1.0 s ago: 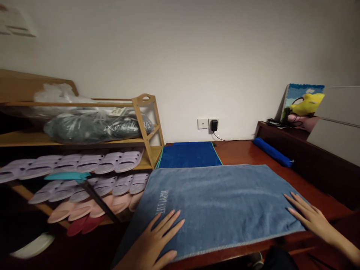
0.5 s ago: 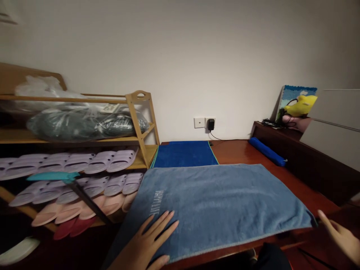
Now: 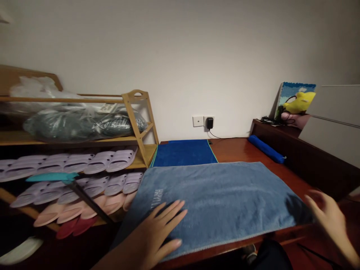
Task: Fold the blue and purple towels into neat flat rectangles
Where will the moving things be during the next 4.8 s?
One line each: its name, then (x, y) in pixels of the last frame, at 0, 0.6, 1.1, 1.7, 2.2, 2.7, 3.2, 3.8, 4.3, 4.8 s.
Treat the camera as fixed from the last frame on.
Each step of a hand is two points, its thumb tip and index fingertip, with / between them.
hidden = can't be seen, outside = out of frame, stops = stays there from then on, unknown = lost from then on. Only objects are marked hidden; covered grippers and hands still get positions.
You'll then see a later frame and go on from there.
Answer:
left hand: (180, 238)/(192, 212) (230, 245)/(236, 216) (183, 178)/(182, 167) (168, 181)/(167, 171) (163, 209)/(165, 192) (153, 216)/(156, 199) (153, 217)/(156, 198) (153, 217)/(156, 198) (152, 215)/(155, 198) (204, 168)/(206, 165)
right hand: (301, 198)/(301, 193) (238, 171)/(236, 164) (250, 169)/(249, 162) (260, 174)/(258, 166) (274, 205)/(267, 187) (267, 178)/(264, 168) (262, 169)/(260, 165) (277, 205)/(271, 189) (292, 210)/(287, 195) unknown

